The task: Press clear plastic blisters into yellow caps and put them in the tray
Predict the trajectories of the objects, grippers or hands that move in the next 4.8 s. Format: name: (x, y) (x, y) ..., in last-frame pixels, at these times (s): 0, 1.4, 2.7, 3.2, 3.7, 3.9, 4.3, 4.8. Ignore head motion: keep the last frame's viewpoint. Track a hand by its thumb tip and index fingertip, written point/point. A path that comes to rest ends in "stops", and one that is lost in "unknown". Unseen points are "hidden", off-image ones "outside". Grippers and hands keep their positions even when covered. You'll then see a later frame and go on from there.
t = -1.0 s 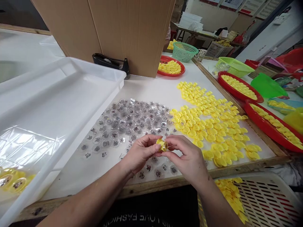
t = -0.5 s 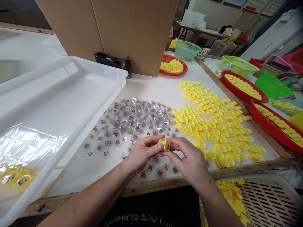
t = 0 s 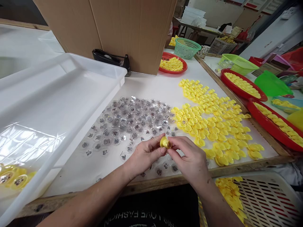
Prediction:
yellow cap with clear blister: (164, 143) outside hidden hidden hidden hidden hidden outside
yellow plastic cap: hidden hidden (199, 152) (199, 152) (185, 144) (176, 129) (155, 138) (155, 146)
clear plastic blister: hidden hidden hidden hidden hidden hidden (170, 141) (158, 147)
left hand: (169, 151)/(169, 136) outside/(2, 137) (119, 129)/(122, 123) (203, 156)/(208, 151) (186, 144)/(192, 146) (177, 131)/(182, 129) (157, 142)/(164, 137) (158, 155)/(157, 146)

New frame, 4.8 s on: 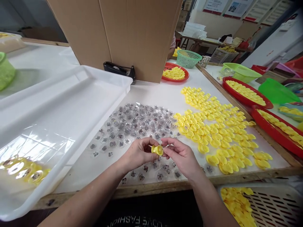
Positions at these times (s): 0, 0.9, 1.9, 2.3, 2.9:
left hand: (160, 158)/(159, 149) (161, 157)/(156, 147) (159, 154)/(163, 144) (157, 147)/(161, 142) (157, 147)/(161, 143)
right hand: (164, 149)/(161, 142) (161, 155)/(157, 148) (162, 152)/(155, 145) (159, 153)/(157, 144) (160, 154)/(158, 145)

